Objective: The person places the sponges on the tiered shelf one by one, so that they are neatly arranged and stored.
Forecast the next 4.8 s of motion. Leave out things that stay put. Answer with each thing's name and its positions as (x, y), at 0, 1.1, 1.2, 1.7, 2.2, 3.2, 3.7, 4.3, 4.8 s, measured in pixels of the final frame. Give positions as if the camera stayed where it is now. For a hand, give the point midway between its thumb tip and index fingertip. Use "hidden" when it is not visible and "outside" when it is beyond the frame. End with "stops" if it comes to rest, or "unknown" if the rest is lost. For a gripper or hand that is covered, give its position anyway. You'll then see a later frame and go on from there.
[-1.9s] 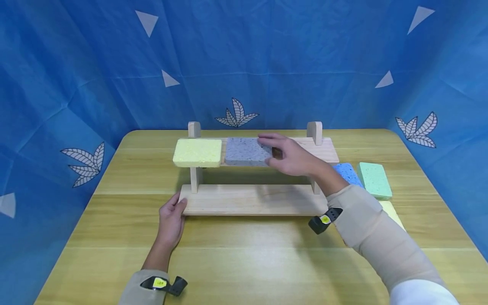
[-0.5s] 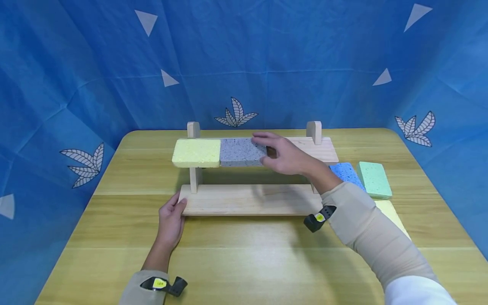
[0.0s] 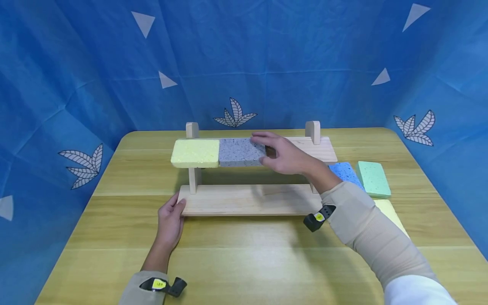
right hand: (257, 148) (271, 143) (274, 143) (289, 146) (303, 147) (324, 153) (336, 159) (355, 173) (376, 189)

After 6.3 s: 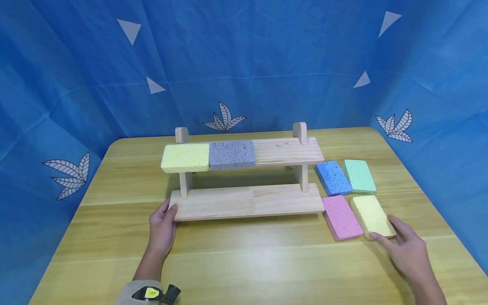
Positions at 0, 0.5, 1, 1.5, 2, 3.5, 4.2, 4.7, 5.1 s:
yellow sponge: (373, 216) (373, 216) (373, 216) (378, 216) (378, 213) (358, 189) (340, 175) (330, 169) (321, 165)
right hand: (381, 222) (379, 225) (380, 224) (385, 224) (386, 221) (369, 196) (355, 182) (344, 174) (337, 169)

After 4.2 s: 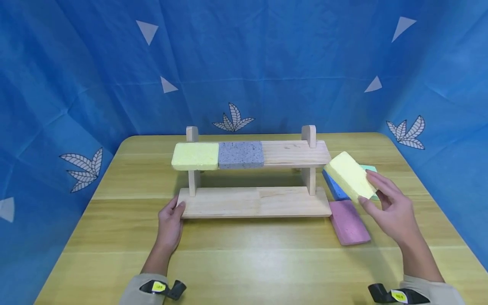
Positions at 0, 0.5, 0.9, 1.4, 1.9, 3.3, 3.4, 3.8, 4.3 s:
yellow sponge: (351, 177) (342, 171) (333, 167) (321, 163) (311, 160) (301, 156) (299, 156) (291, 155) (287, 154)
right hand: (364, 186) (353, 178) (346, 173) (333, 167) (323, 163) (312, 155) (311, 155) (303, 153) (299, 153)

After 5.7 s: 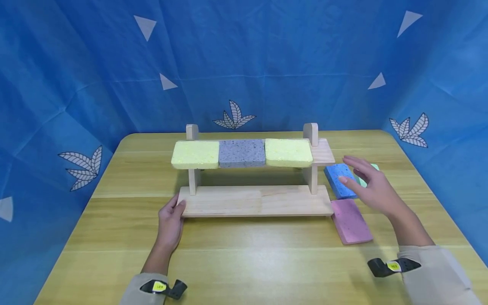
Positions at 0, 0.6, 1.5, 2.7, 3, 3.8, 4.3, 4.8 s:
pink sponge: (352, 221) (352, 221) (351, 221) (355, 219) (358, 220) (352, 211) (317, 205) (292, 202)
right hand: (341, 169) (356, 197) (349, 224) (362, 225) (369, 225) (363, 217) (328, 210) (304, 205)

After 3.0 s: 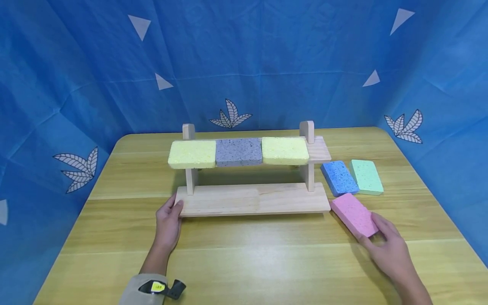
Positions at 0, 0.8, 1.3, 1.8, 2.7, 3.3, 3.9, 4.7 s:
pink sponge: (355, 216) (348, 207) (313, 202) (288, 199) (253, 202) (226, 205) (205, 206) (202, 205)
right hand: (366, 221) (359, 213) (325, 207) (301, 203) (264, 204) (238, 206) (218, 206) (214, 205)

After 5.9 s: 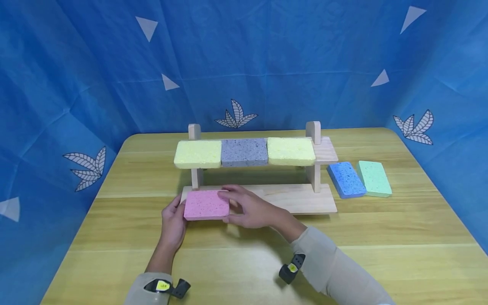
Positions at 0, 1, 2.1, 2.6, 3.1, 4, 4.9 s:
right hand: (222, 204) (265, 197) (310, 192) (321, 191) (336, 190) (361, 188) (355, 189)

